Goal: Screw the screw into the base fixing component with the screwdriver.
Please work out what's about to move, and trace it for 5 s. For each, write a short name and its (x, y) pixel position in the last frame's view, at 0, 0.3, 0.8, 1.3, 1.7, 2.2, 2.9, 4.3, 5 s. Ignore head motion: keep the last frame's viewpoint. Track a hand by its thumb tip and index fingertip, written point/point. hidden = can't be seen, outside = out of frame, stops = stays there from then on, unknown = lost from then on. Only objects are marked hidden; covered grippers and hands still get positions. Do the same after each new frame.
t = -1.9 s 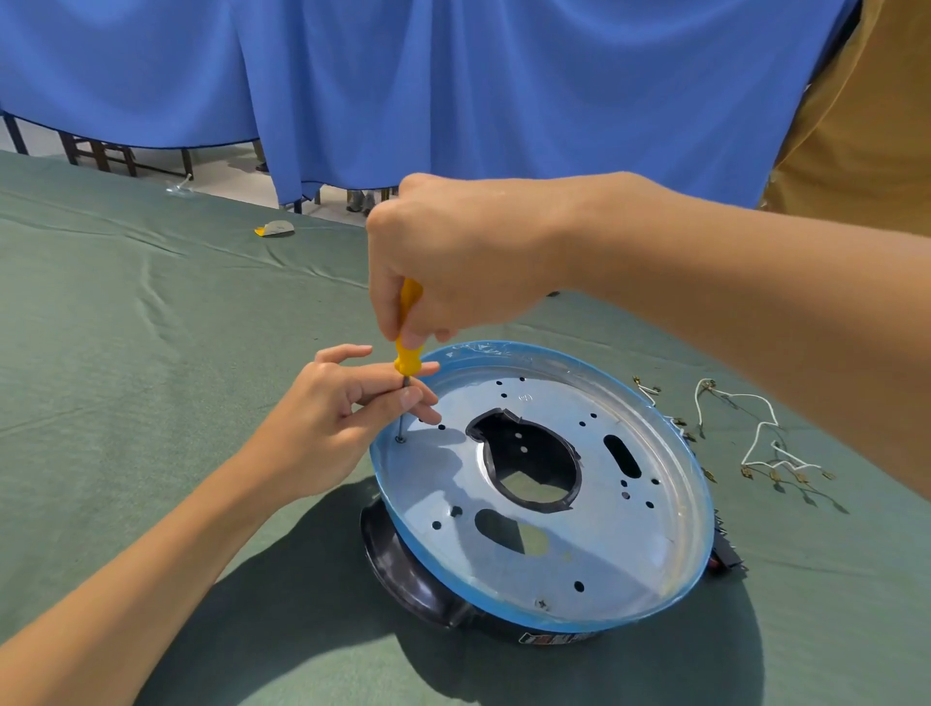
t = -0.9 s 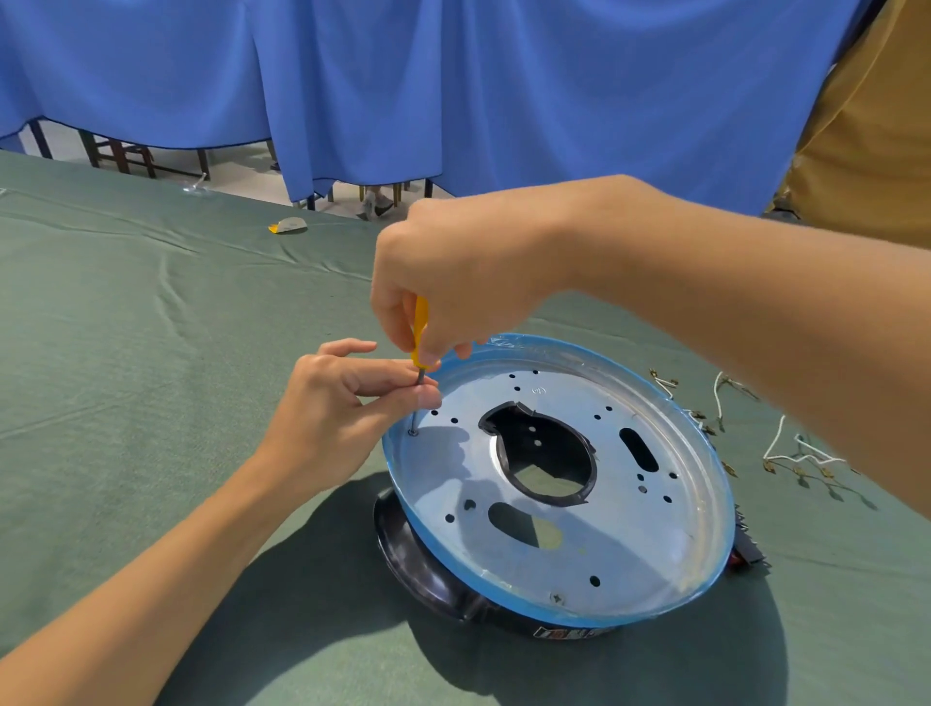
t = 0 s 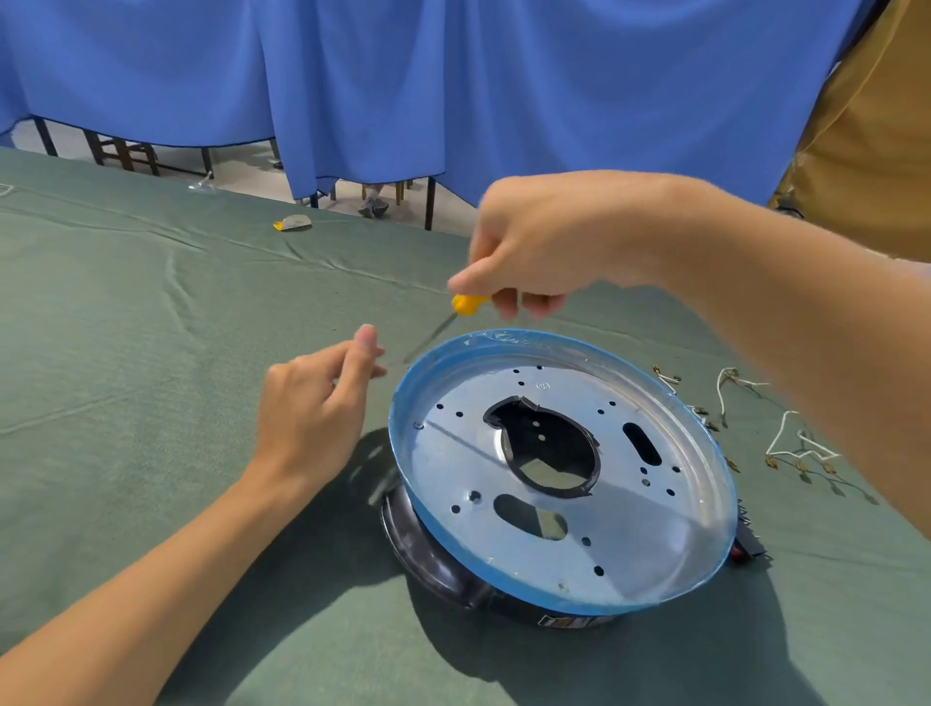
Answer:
yellow-handled screwdriver: (465, 304) (487, 337) (479, 310) (562, 297) (651, 316) (672, 348) (665, 344) (702, 307) (677, 361)
round blue metal base with black ring: (560, 477) (558, 478) (552, 474) (569, 464) (569, 456) (569, 458) (554, 462) (508, 281) (470, 394)
left hand: (366, 327)/(392, 353) (407, 343)/(376, 428) (431, 393)/(437, 417) (452, 406)/(446, 411) (465, 389)/(463, 401) (459, 354)/(453, 400) (430, 400)/(429, 407) (438, 242)/(407, 182) (527, 474)/(505, 451)
right hand: (449, 283)/(499, 312) (482, 338)/(469, 366) (478, 307)/(453, 331) (560, 295)/(538, 313) (664, 307)/(640, 337) (682, 338)/(661, 369) (677, 335)/(653, 359) (707, 305)/(683, 331) (686, 357)/(659, 374)

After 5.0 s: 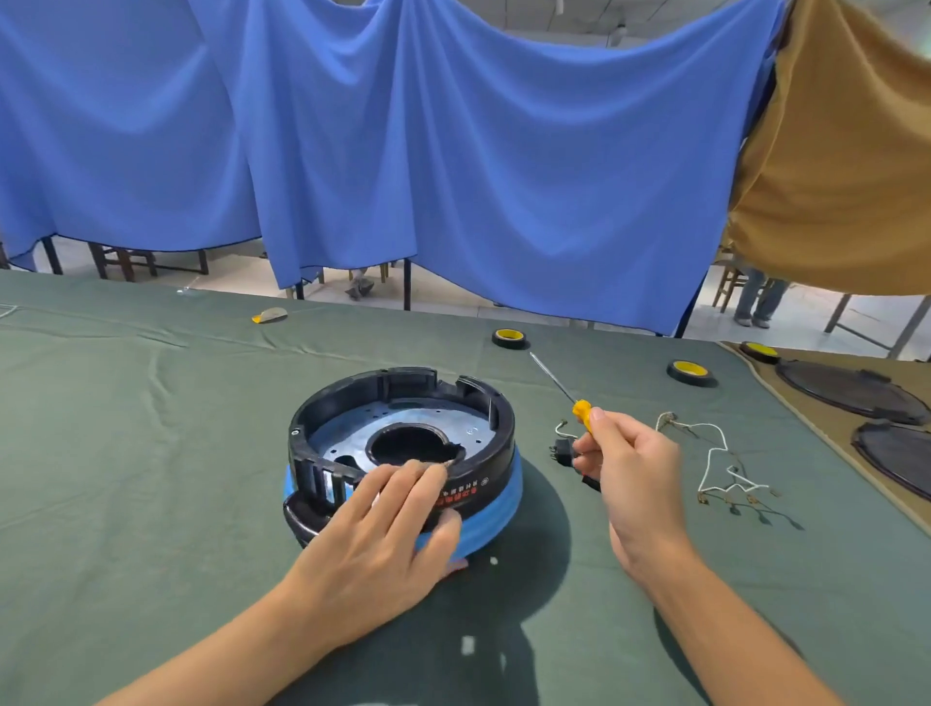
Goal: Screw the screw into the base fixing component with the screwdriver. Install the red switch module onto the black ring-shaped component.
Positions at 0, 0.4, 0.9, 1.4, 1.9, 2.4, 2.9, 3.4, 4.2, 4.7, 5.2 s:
yellow-handled screwdriver: (585, 412) (556, 434) (547, 444) (553, 445) (523, 488) (534, 486) (531, 486) hidden hidden hidden hidden
round blue metal base with black ring: (403, 459) (405, 462) (405, 460) (356, 459) (354, 453) (339, 451) (322, 418) (320, 419) (333, 430) stops
small metal nut: hidden hidden hidden hidden hidden hidden (450, 430) hidden hidden (422, 394) (420, 400)
left hand: (462, 529)/(435, 508) (437, 496)/(415, 472) (434, 493)/(427, 475) (342, 498)/(342, 480) (383, 453)/(340, 483) (453, 460)/(441, 446) (399, 374)/(394, 351) (411, 391)/(400, 367) (421, 381)/(409, 406) (414, 390)/(418, 409) (412, 394)/(421, 413)
right hand: (593, 408)/(571, 425) (567, 435)/(545, 449) (558, 443)/(536, 449) (565, 445)/(544, 455) (520, 482)/(532, 483) (519, 481)/(534, 482) (520, 476)/(535, 478) (445, 431)/(448, 426) (463, 412)/(457, 414) (430, 393)/(425, 392) (429, 402)/(418, 402)

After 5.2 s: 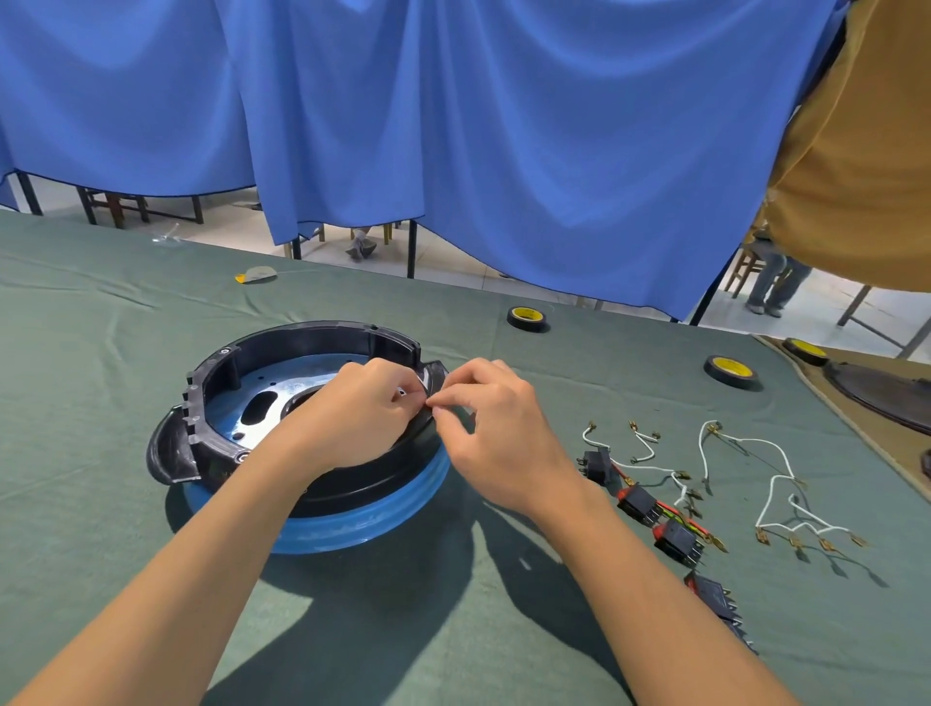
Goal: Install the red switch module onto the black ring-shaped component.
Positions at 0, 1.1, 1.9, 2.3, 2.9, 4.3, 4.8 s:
round blue metal base with black ring: (313, 432) (314, 434) (315, 423) (348, 397) (391, 306) (436, 492) (497, 541)
long silver screw: hidden (504, 422) (474, 404) (504, 376) (558, 325) (634, 470) (588, 441)
left hand: (417, 390)/(427, 414) (398, 452)/(404, 435) (410, 455)/(408, 421) (478, 434)/(424, 363) (457, 348)/(378, 238) (339, 359)/(352, 398) unknown
right hand: (438, 403)/(423, 400) (515, 415)/(518, 418) (471, 436)/(458, 426) (483, 399)/(455, 394) (564, 343)/(554, 345) (657, 493)/(657, 513) (666, 418)/(642, 417)

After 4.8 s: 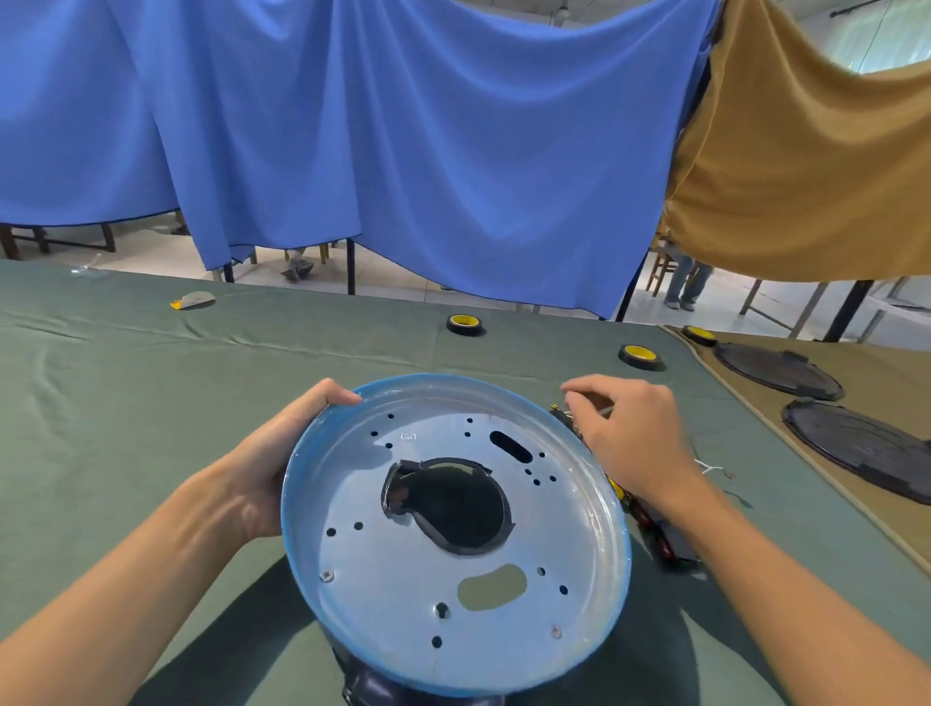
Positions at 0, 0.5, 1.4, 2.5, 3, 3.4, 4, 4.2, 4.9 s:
round blue metal base with black ring: (446, 509) (496, 542) (509, 537) stops
long silver screw: (517, 419) (464, 392) (439, 417) (439, 422) (438, 420) hidden hidden hidden hidden
right hand: (574, 391)/(557, 393) (481, 387)/(475, 391) (441, 397)/(433, 411) (432, 416)/(433, 412) (442, 407)/(433, 418) (417, 410)/(441, 413) (446, 406)/(428, 417) (443, 407)/(431, 419) (429, 414)/(439, 420)

